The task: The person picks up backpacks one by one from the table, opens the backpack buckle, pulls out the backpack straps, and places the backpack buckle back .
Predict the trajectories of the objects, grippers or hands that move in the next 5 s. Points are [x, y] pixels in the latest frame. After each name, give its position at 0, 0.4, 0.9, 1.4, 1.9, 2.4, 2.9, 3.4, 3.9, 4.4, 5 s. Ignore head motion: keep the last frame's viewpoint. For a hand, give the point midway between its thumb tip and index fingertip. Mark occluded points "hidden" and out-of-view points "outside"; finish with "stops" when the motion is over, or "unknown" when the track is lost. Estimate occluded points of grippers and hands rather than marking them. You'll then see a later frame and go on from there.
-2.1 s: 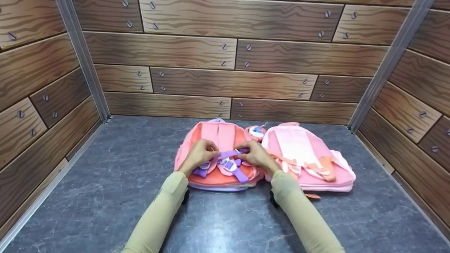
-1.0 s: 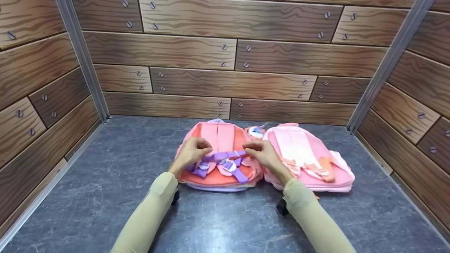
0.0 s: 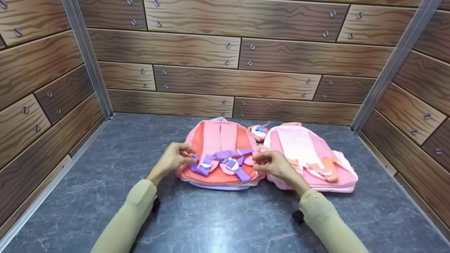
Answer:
coral backpack with purple straps: [221, 154] [220, 154] [218, 154] [215, 153] [210, 153] [204, 152] [197, 152] [186, 152] [175, 151] [166, 150] [156, 149]
left hand: [204, 160] [202, 164] [198, 165] [193, 166] [187, 166] [180, 168] [172, 167] [160, 164] [147, 162] [138, 161] [128, 159]
right hand: [259, 166] [259, 169] [255, 172] [252, 172] [246, 171] [242, 169] [234, 167] [224, 166] [215, 163] [206, 162] [194, 162]

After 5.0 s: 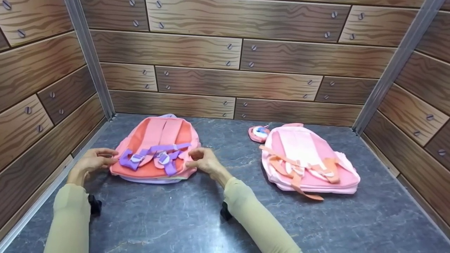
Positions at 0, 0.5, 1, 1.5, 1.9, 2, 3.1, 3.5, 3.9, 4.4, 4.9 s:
light pink backpack with orange straps: [309, 160] [309, 160] [309, 160] [309, 160] [309, 160] [309, 160] [309, 160] [309, 160] [307, 159] [307, 160] [295, 159]
left hand: [129, 159] [127, 158] [134, 147] [171, 144] [203, 148] [211, 149] [260, 166] [271, 168] [277, 168] [278, 168] [268, 168]
right hand: [195, 162] [197, 161] [217, 155] [237, 160] [255, 162] [260, 161] [308, 160] [326, 164] [339, 165] [344, 169] [334, 169]

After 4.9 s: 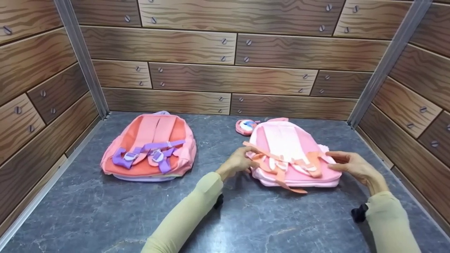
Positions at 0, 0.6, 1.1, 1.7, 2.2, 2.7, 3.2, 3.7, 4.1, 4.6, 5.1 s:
light pink backpack with orange straps: [291, 154] [285, 155] [275, 155] [263, 155] [253, 155] [248, 154] [243, 154] stops
left hand: [265, 163] [258, 165] [249, 166] [236, 166] [226, 163] [220, 162] [217, 162] [213, 160] [212, 153] [225, 151] [239, 153]
right hand: [330, 162] [325, 164] [315, 164] [303, 165] [293, 164] [288, 164] [284, 164] [282, 163] [277, 156] [257, 158] [246, 160]

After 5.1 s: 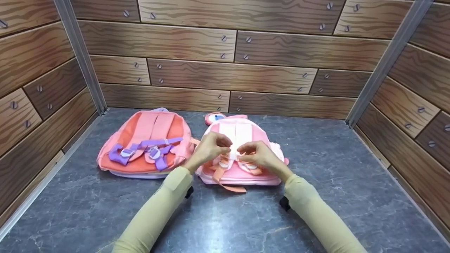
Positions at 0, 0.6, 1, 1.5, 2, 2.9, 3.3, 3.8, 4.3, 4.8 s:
left hand: [237, 151] [236, 159] [236, 160] [236, 160] [235, 159] [236, 159] [236, 160] [236, 160] [236, 157] [237, 156]

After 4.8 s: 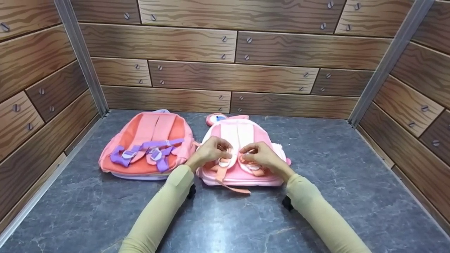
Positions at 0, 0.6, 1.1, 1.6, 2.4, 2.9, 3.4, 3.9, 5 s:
right hand: [247, 158] [242, 153] [238, 155] stops

